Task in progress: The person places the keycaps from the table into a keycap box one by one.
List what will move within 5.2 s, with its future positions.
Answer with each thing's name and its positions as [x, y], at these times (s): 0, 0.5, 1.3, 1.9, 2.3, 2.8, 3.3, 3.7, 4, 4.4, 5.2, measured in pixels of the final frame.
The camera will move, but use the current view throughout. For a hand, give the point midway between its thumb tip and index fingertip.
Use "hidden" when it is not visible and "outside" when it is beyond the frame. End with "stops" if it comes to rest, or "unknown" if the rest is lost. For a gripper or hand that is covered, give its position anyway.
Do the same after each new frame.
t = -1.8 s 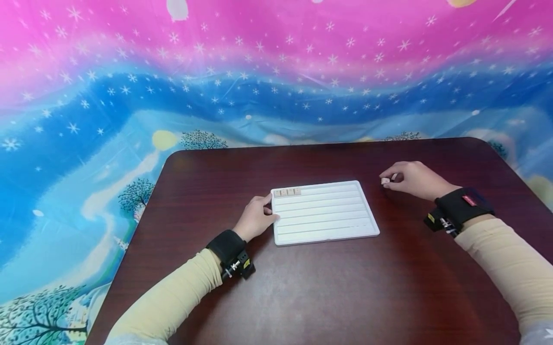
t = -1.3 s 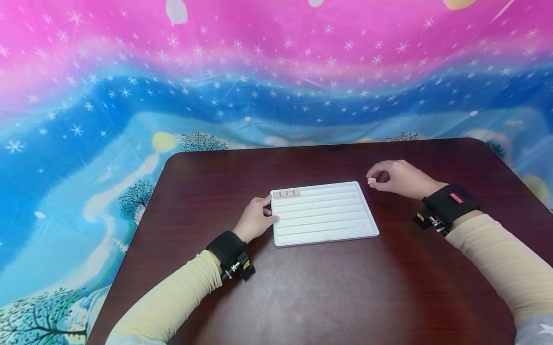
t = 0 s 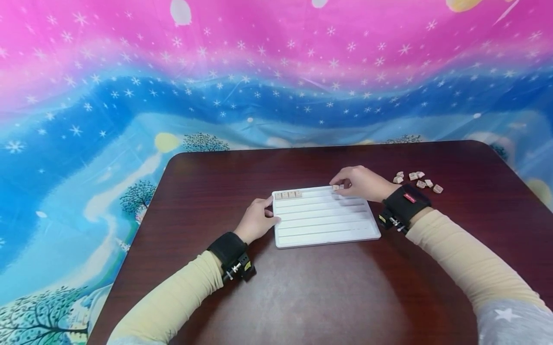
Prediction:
small beige keycap: [335, 188] [328, 191] [311, 191] [306, 192] stops
right hand: [337, 190] [330, 194] [313, 193] [309, 195] [307, 196] [307, 197] [307, 194] [313, 185] [323, 182] [346, 175] [386, 177]

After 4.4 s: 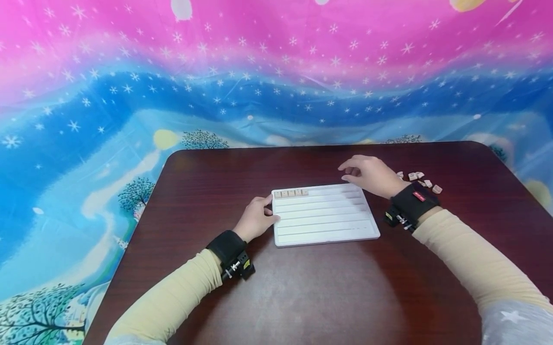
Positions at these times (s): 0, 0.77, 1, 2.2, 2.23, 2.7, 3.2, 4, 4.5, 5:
small beige keycap: hidden hidden hidden [396, 181] [396, 181] [397, 182] [396, 183] [387, 181] [378, 180] [365, 182]
right hand: [346, 174] [386, 177] [392, 175] [398, 181] [398, 181] [399, 183] [398, 185] [388, 183] [379, 183] [367, 185]

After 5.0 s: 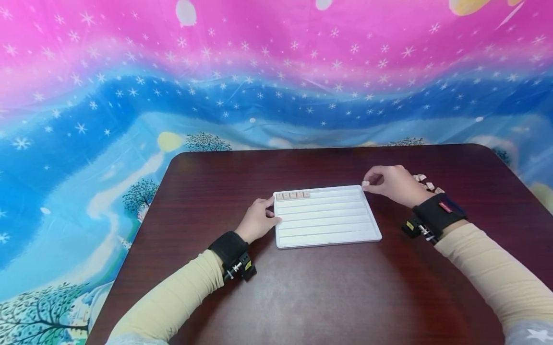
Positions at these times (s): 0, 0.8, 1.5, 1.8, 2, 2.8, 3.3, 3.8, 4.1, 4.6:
small beige keycap: [366, 184] [352, 185] [338, 187] [331, 186] [329, 187] [315, 192] stops
right hand: [369, 187] [355, 187] [342, 189] [334, 191] [331, 191] [318, 195] [314, 197] [314, 195] [317, 194] [327, 191]

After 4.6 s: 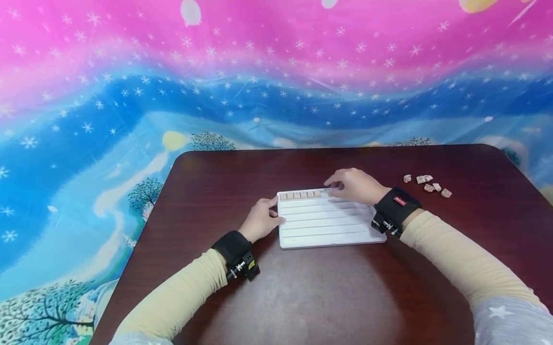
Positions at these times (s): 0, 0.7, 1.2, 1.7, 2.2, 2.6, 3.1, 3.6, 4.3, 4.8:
right hand: [331, 191] [368, 187] [398, 178] [423, 175] [425, 177] [424, 178] [421, 179] [421, 179] [422, 183] [417, 184]

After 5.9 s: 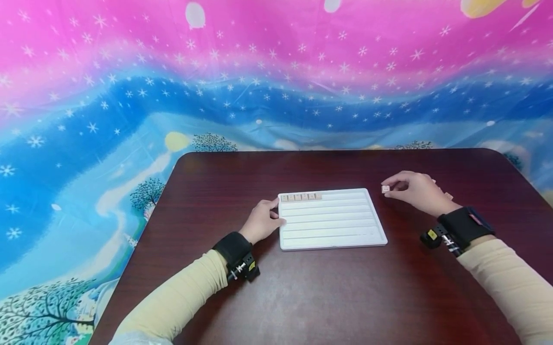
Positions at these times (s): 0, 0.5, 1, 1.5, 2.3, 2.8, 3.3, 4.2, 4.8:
small beige keycap: [385, 189] [372, 189] [358, 190] [348, 191] [334, 193] [326, 194] stops
right hand: [388, 191] [376, 191] [361, 191] [351, 194] [337, 196] [329, 198] [327, 199] [329, 198] [350, 191]

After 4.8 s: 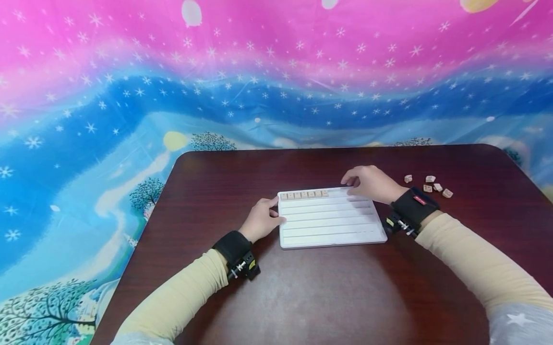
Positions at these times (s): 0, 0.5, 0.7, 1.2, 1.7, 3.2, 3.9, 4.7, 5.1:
small beige keycap: [427, 188] [427, 188] [427, 188] [427, 188] [425, 188] [419, 191] [407, 189] [391, 186] [377, 186]
right hand: [349, 189] [384, 183] [402, 182] [429, 187] [429, 187] [419, 191] [408, 191] [392, 189] [377, 189]

